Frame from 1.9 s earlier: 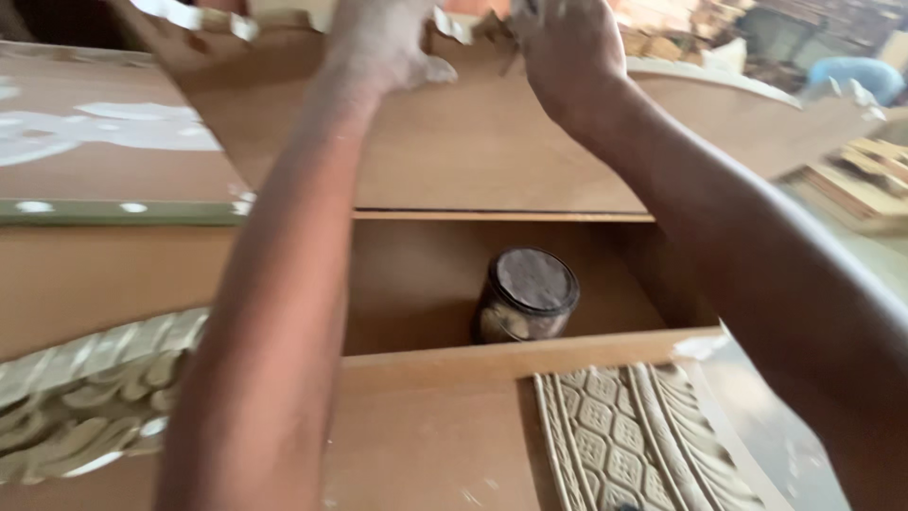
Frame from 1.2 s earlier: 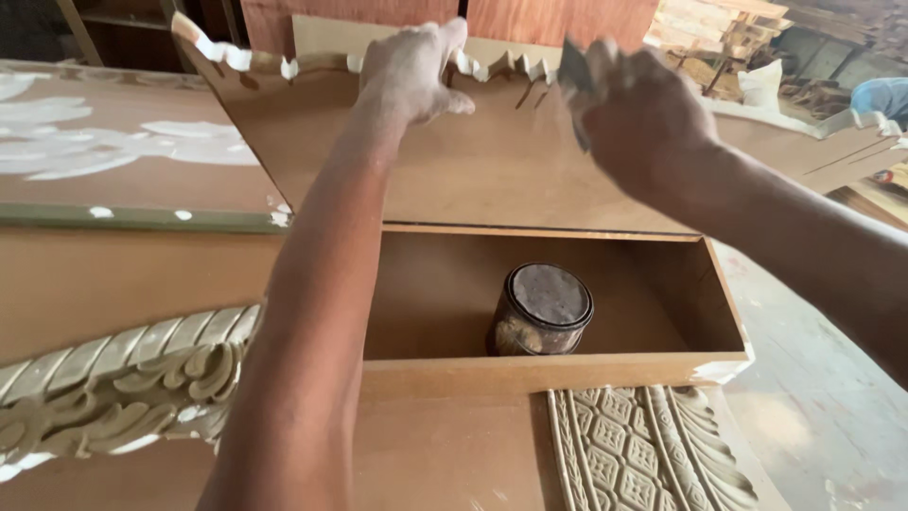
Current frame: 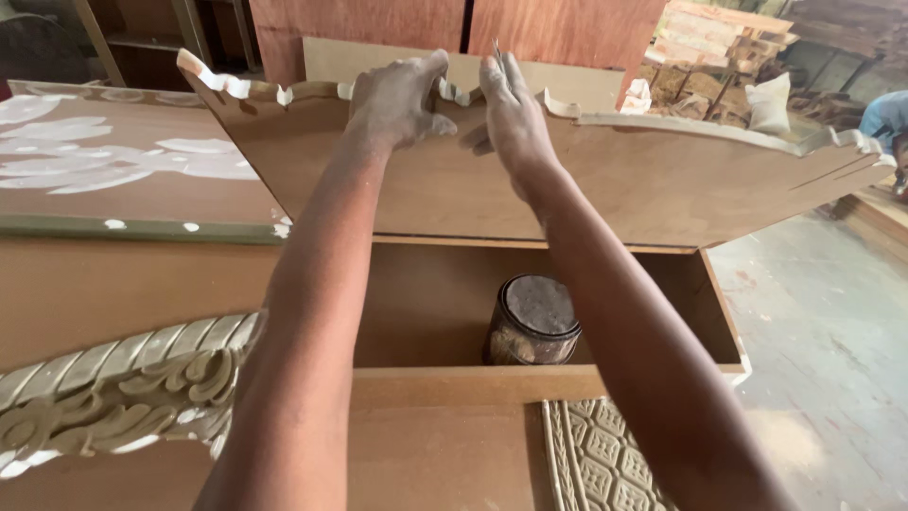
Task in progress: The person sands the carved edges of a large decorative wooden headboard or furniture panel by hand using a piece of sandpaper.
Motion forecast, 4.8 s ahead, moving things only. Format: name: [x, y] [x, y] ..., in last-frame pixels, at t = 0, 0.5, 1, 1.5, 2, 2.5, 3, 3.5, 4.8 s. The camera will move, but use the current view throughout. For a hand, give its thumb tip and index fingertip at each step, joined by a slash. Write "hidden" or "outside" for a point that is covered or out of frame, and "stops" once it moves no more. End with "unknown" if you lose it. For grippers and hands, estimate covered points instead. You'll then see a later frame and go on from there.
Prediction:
dark gray folded sandpaper: [498, 62] [505, 89] [507, 88] [547, 76] [539, 98] [512, 68] [526, 96] [487, 112] [494, 67]
wooden lid panel with carved edge: [516, 173] [511, 171] [512, 174] [517, 172] [513, 171] [505, 172] [508, 173] [511, 178] [498, 171]
left hand: [451, 131]/[434, 83] [455, 130]/[437, 68] [450, 131]/[433, 72] [451, 134]/[431, 80] [451, 133]/[434, 83] [430, 134]/[437, 86] [425, 139]/[438, 97] [435, 142]/[442, 97] [426, 133]/[439, 94]
right hand: [488, 74]/[505, 55] [499, 113]/[512, 70] [504, 108]/[499, 79] [548, 112]/[547, 50] [534, 144]/[538, 64] [527, 110]/[521, 56] [532, 152]/[513, 95] [492, 181]/[478, 84] [494, 124]/[479, 72]

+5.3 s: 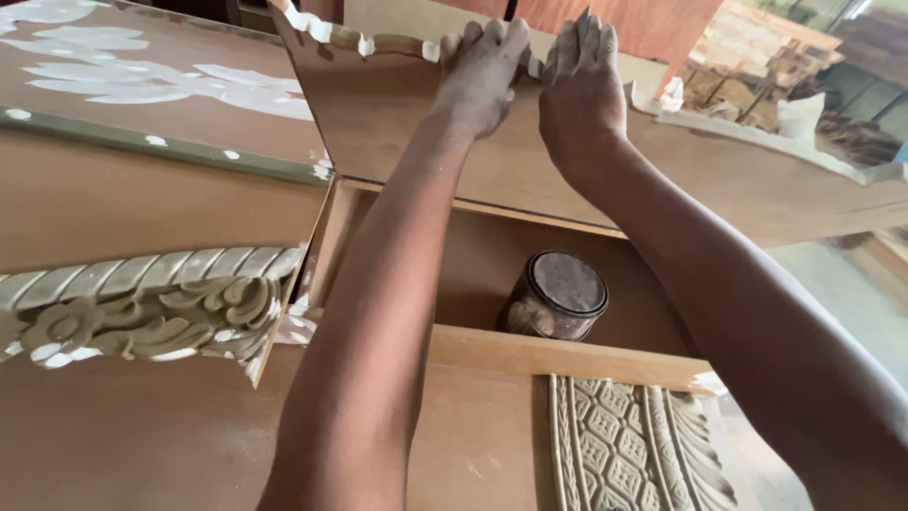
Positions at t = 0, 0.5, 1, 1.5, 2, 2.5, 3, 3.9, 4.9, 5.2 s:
dark gray folded sandpaper: [580, 28] [562, 49] [572, 43] [572, 40] [571, 36] [576, 54] [580, 73] [571, 74] [585, 48] [597, 36]
wooden lid panel with carved edge: [567, 148] [564, 148] [562, 142] [560, 146] [555, 148] [566, 148] [595, 159] [574, 154] [569, 167] [568, 163]
left hand: [498, 94]/[513, 38] [497, 90]/[514, 47] [491, 87]/[513, 43] [496, 80]/[518, 22] [494, 86]/[517, 37] [499, 89]/[518, 38] [501, 97]/[519, 56] [501, 91]/[518, 53] [495, 105]/[512, 68] [494, 102]/[509, 62]
right hand: [545, 98]/[553, 36] [555, 118]/[555, 56] [552, 97]/[558, 45] [555, 80]/[566, 41] [556, 94]/[562, 39] [547, 117]/[552, 52] [557, 133]/[560, 70] [547, 135]/[552, 77] [550, 105]/[565, 52] [557, 101]/[568, 45]

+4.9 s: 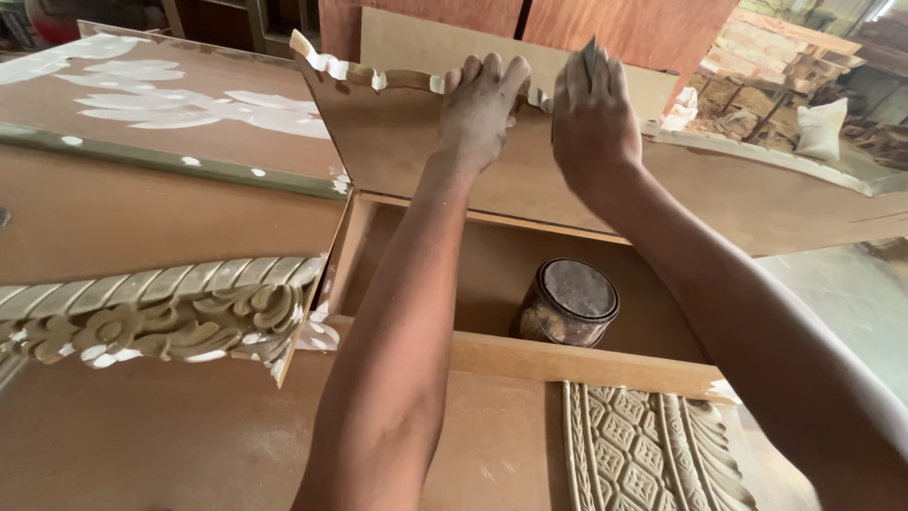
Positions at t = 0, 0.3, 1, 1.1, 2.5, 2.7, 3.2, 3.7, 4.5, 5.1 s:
dark gray folded sandpaper: [589, 62] [598, 51] [537, 119] [536, 113] [538, 83] [540, 94] [662, 33] [574, 70] stops
left hand: [505, 117]/[520, 83] [505, 114]/[517, 78] [502, 125]/[521, 87] [500, 127]/[520, 87] [503, 114]/[518, 48] [492, 105]/[527, 42] [497, 122]/[522, 45] [494, 126]/[524, 52] [482, 119]/[517, 59] [474, 125]/[515, 71]
right hand: [557, 116]/[570, 67] [563, 112]/[572, 60] [533, 175]/[548, 95] [535, 168]/[548, 84] [514, 118]/[537, 77] [534, 155]/[557, 81] [671, 86]/[659, 20] [567, 118]/[560, 63] [560, 125]/[566, 61] [553, 121]/[558, 56]

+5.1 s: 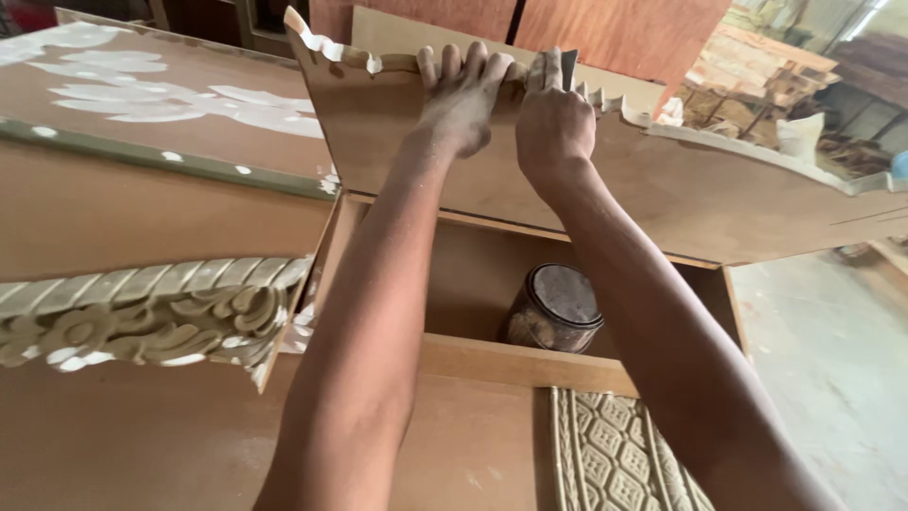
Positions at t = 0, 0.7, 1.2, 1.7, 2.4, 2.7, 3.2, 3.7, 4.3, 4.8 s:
dark gray folded sandpaper: [566, 71] [562, 76] [563, 95] [565, 99] [560, 112] [561, 121] [568, 109] [543, 167] [532, 120] [538, 124]
wooden lid panel with carved edge: [562, 168] [564, 164] [577, 166] [571, 173] [579, 168] [579, 174] [582, 171] [578, 171] [593, 173] [587, 175]
left hand: [463, 123]/[504, 69] [479, 117]/[510, 44] [473, 138]/[508, 62] [460, 155]/[501, 73] [464, 146]/[500, 64] [467, 153]/[505, 78] [468, 153]/[507, 81] [464, 151]/[503, 76] [493, 159]/[512, 81] [481, 144]/[507, 67]
right hand: [542, 119]/[547, 53] [544, 142]/[545, 61] [548, 155]/[551, 74] [541, 164]/[548, 83] [548, 166]/[548, 86] [548, 186]/[547, 97] [542, 177]/[549, 91] [549, 221]/[554, 140] [520, 171]/[544, 88] [520, 161]/[542, 76]

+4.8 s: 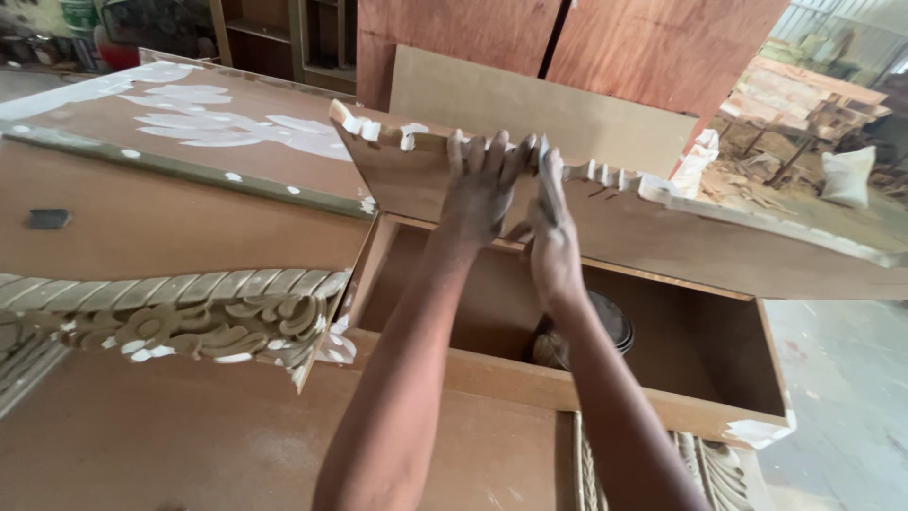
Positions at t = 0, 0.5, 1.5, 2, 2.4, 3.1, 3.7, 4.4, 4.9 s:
dark gray folded sandpaper: [545, 182] [577, 162] [543, 208] [530, 177] [542, 162] [543, 164] [576, 214] [516, 155] [525, 178]
wooden lid panel with carved edge: [590, 221] [590, 215] [588, 227] [587, 234] [594, 226] [610, 226] [584, 218] [556, 209] [565, 209]
left hand: [501, 192]/[523, 133] [496, 182]/[525, 130] [499, 206]/[522, 147] [488, 206]/[517, 150] [486, 179]/[530, 135] [422, 165]/[411, 133] [420, 165]/[412, 128] [408, 144]/[405, 131] [411, 159]/[403, 131]
right hand: [530, 210]/[549, 146] [553, 214]/[576, 142] [528, 251]/[541, 179] [528, 224]/[536, 148] [545, 181]/[556, 119] [549, 195]/[566, 119] [575, 252]/[563, 180] [527, 183]/[535, 111] [546, 214]/[530, 147]

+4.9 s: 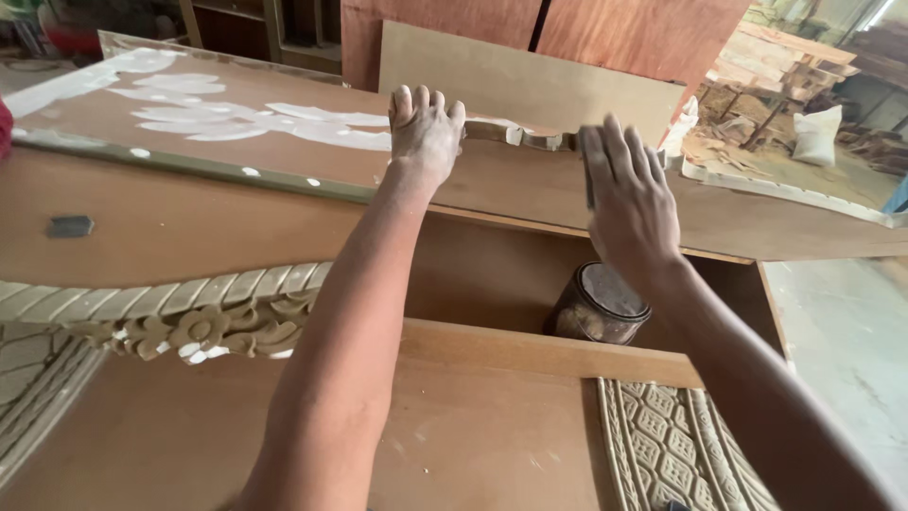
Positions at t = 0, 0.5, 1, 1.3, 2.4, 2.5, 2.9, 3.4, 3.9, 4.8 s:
dark gray folded sandpaper: [587, 168] [590, 111] [599, 100] [596, 111] [599, 123] [606, 100] [565, 208] [585, 157] [537, 126] [534, 180]
wooden lid panel with carved edge: [610, 193] [599, 177] [600, 184] [601, 185] [602, 191] [608, 190] [603, 188] [596, 187] [597, 187] [609, 191]
left hand: [455, 149]/[447, 121] [454, 115]/[447, 97] [457, 122]/[444, 101] [456, 135]/[446, 108] [445, 148]/[436, 113] [447, 152]/[437, 114] [449, 142]/[443, 111] [447, 145]/[439, 117] [448, 138]/[440, 107] [450, 147]/[444, 114]
right hand: [607, 201]/[595, 137] [592, 160]/[581, 109] [589, 150]/[579, 96] [586, 167]/[577, 112] [593, 196]/[578, 135] [590, 172]/[575, 107] [581, 227]/[560, 168] [584, 200]/[588, 129] [529, 173]/[556, 110] [536, 220]/[545, 154]

